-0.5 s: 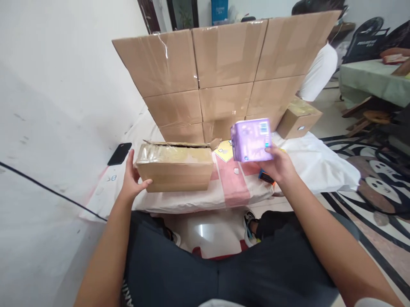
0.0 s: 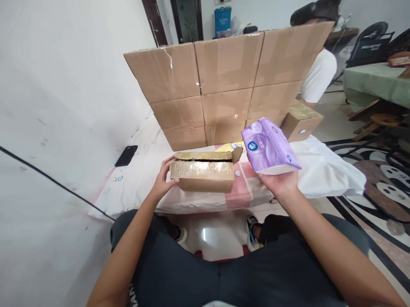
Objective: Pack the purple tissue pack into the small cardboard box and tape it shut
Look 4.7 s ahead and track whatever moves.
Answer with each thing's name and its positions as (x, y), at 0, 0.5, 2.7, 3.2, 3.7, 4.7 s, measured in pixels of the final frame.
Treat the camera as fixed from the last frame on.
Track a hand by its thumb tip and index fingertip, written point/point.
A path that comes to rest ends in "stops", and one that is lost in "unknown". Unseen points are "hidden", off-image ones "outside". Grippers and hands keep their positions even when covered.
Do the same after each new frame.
small cardboard box: (203, 171) (210, 159) (213, 163) (289, 219) stops
purple tissue pack: (269, 148) (222, 200) hidden (187, 237) (185, 236) (207, 161)
left hand: (181, 179)/(178, 160) (197, 194)/(203, 190) (196, 195)/(195, 183) (156, 220)/(157, 211) unknown
right hand: (284, 145)/(260, 136) (243, 184)/(227, 152) unknown

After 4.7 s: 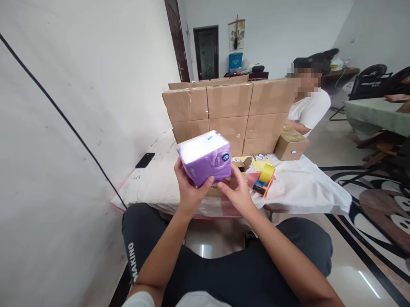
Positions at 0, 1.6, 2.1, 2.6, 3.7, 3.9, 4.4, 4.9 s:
small cardboard box: (234, 173) (199, 176) (204, 173) (200, 173) (215, 170) (210, 173) (214, 174) (215, 171)
purple tissue pack: (205, 159) (230, 152) (225, 147) (232, 145) (238, 143) (235, 161) (232, 156) (249, 154)
left hand: (215, 176)/(188, 157) (195, 169)/(200, 172) (201, 172)/(203, 165) (200, 171)/(197, 161) (210, 173)/(207, 162) (209, 172)/(206, 162) (210, 173)/(208, 164) (210, 172)/(210, 164)
right hand: (217, 184)/(223, 162) (242, 156)/(234, 153) (237, 150)/(231, 150) (242, 150)/(235, 147) (256, 153)/(256, 144) (243, 159)/(248, 149) (241, 154)/(243, 152) (262, 154)/(262, 145)

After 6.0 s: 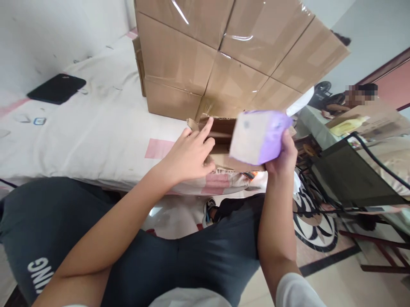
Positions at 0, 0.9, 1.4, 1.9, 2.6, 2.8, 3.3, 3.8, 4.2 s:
small cardboard box: (223, 145) (229, 150) (230, 153) (239, 149) (237, 151) (238, 146) (233, 143) (232, 140) (234, 138)
purple tissue pack: (259, 137) (222, 145) (224, 142) stops
left hand: (208, 159)/(209, 154) (206, 161)/(211, 155) (208, 159)/(214, 156) (208, 152)/(213, 125) (209, 147)/(216, 134) (209, 140)/(219, 119) (207, 138)/(218, 112) (207, 135)/(228, 117) (210, 144)/(234, 141)
right hand: (285, 129)/(267, 126) (233, 147)/(231, 149) (236, 143)/(234, 145) (284, 132)/(280, 131) (268, 146)/(268, 135) (268, 148)/(268, 136) (249, 151)/(242, 151) (243, 141)/(250, 128) (247, 138)/(254, 121)

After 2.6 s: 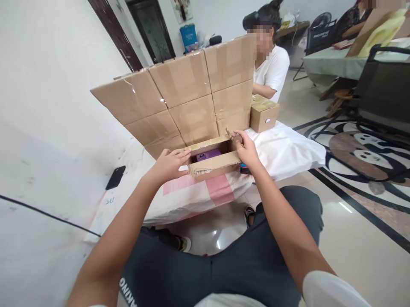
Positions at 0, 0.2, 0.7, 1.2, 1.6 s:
small cardboard box: (213, 159) (213, 155) (209, 155) (208, 153) (210, 150)
left hand: (188, 169)/(192, 156) (187, 164)/(189, 145) (186, 163)/(187, 141) (185, 161)/(193, 141) (192, 166)/(211, 152)
right hand: (237, 141)/(232, 132) (238, 142)/(234, 132) (223, 154)/(223, 155) (217, 148)/(220, 135) (222, 143)/(220, 128)

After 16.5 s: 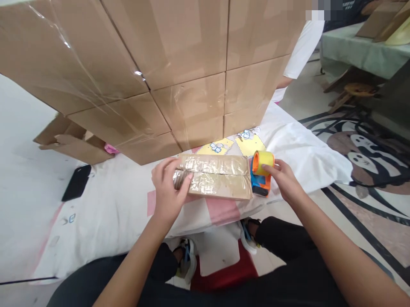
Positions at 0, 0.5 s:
small cardboard box: (213, 177) (197, 164)
orange and blue tape dispenser with yellow tape: (261, 172) (269, 180)
left hand: (191, 176)/(185, 162) (206, 189)/(209, 180)
right hand: (264, 163)/(267, 160) (269, 174)/(264, 171)

